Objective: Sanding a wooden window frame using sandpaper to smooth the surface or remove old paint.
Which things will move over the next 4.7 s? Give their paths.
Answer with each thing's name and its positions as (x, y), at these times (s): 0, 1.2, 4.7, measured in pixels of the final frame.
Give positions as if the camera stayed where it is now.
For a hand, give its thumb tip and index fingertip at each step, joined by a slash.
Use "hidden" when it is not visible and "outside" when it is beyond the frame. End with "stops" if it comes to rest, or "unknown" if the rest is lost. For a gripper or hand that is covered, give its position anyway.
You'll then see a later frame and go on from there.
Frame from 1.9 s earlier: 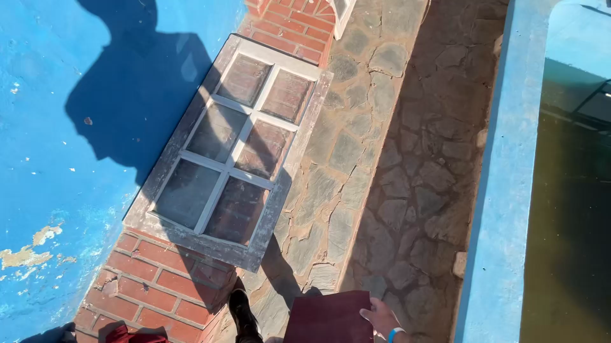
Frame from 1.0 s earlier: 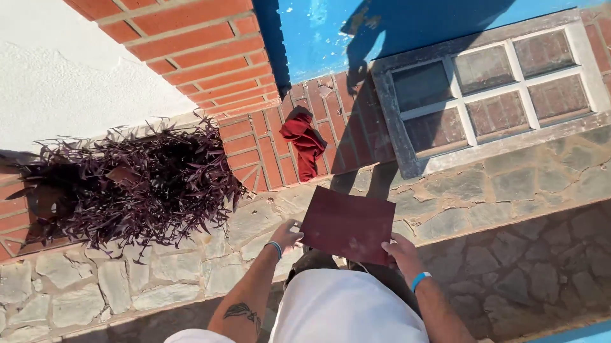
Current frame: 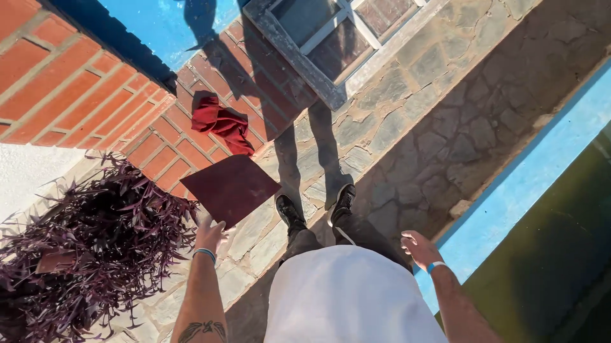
large maroon sandpaper sheet: (230, 189) (225, 91) (225, 91)
left hand: (224, 222)/(222, 213) (373, 102)/(365, 109) unknown
right hand: (404, 240)/(403, 234) (509, 138)/(502, 139) (529, 47)/(525, 45)

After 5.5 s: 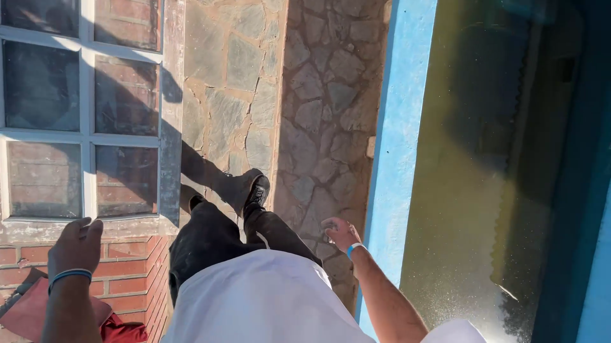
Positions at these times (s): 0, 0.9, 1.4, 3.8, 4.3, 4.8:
left hand: (102, 224)/(92, 223) outside outside/(313, 340) outside outside outside
right hand: (327, 231)/(325, 220) (299, 267)/(299, 274) (179, 258)/(186, 248) unknown

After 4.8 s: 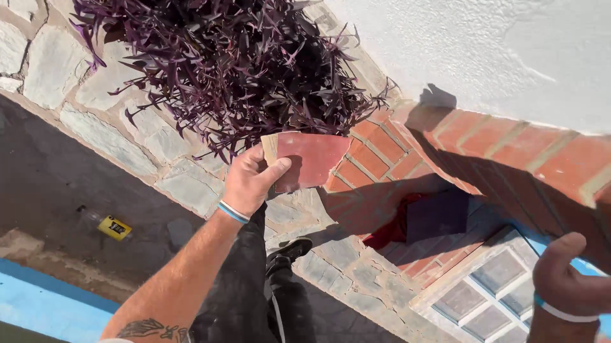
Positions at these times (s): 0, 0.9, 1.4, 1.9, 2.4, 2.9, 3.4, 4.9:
small torn sandpaper piece: (305, 160) outside outside outside outside outside outside outside
left hand: (289, 164)/(292, 153) outside outside outside outside outside outside outside

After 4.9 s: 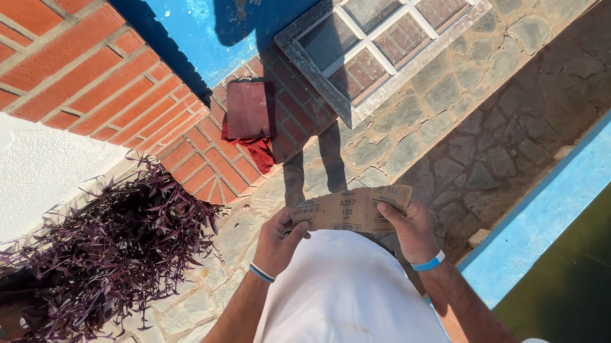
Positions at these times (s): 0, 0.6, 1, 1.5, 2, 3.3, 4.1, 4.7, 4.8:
small torn sandpaper piece: (349, 210) (345, 254) (344, 273) (324, 246) (300, 133) (260, 139) (268, 123) (293, 105) (299, 94)
left hand: (306, 225)/(303, 226) (312, 250)/(318, 210) (329, 278)/(329, 223) (302, 247)/(309, 233) (285, 142)/(287, 129) (247, 144)/(252, 137) (263, 130)/(260, 131) (289, 106)/(290, 102) (296, 98)/(296, 92)
right hand: (383, 206)/(376, 199) (340, 262)/(335, 249) (339, 279)/(340, 267) (344, 252)/(341, 238) (321, 139)/(312, 124) (279, 142)/(268, 134) (269, 118)/(266, 108) (315, 104)/(312, 99) (343, 92)/(348, 86)

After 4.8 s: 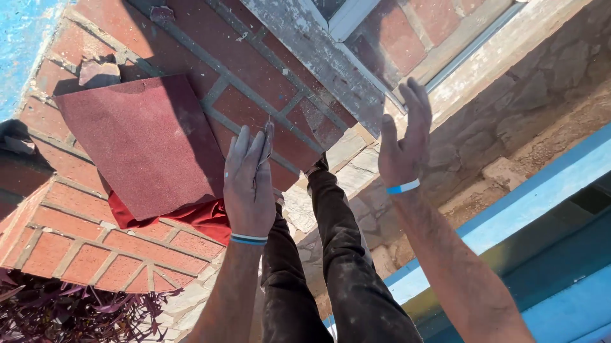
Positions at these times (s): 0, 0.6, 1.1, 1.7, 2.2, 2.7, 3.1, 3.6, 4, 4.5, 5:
small torn sandpaper piece: (266, 143) outside (360, 61) (298, 3) (386, 109) (340, 39) (305, 18) (346, 58) (324, 15) (376, 97) (334, 81)
left hand: (260, 162)/(256, 133) (280, 40)/(289, 10) (327, 95)/(343, 67) (294, 49)/(299, 14) (368, 142)/(382, 122) (314, 69)/(325, 42) (298, 42)/(305, 12) (324, 100)/(338, 77) (299, 60)/(308, 28) (333, 125)/(345, 97) (277, 120)/(285, 101)
right hand: (381, 118)/(395, 94) (431, 58)/(455, 55) (431, 53)/(460, 55) (433, 53)/(463, 56) (438, 51)/(473, 37) (437, 50)/(469, 38) (440, 55)/(464, 42) (440, 53)/(465, 42) (442, 53)/(466, 36) (441, 54)/(467, 36) (437, 56)/(466, 35)

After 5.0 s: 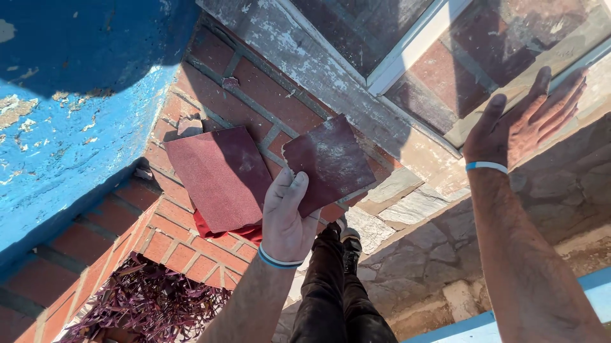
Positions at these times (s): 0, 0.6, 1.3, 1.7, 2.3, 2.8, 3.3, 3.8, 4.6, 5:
large maroon sandpaper sheet: (220, 179) (220, 179) (173, 253) (247, 276) outside outside outside outside outside outside
small torn sandpaper piece: (328, 164) (141, 285) (141, 285) (141, 285) (141, 285) (141, 285) (141, 285) hidden hidden hidden
left hand: (300, 177)/(307, 161) (215, 243)/(207, 243) (195, 300)/(192, 293) (249, 321)/(251, 303) (274, 342)/(261, 308) outside outside outside outside outside
right hand: (500, 98)/(545, 72) (498, 97)/(528, 92) (497, 106)/(538, 80) (287, 251)/(297, 211) outside/(356, 323) outside outside outside outside outside

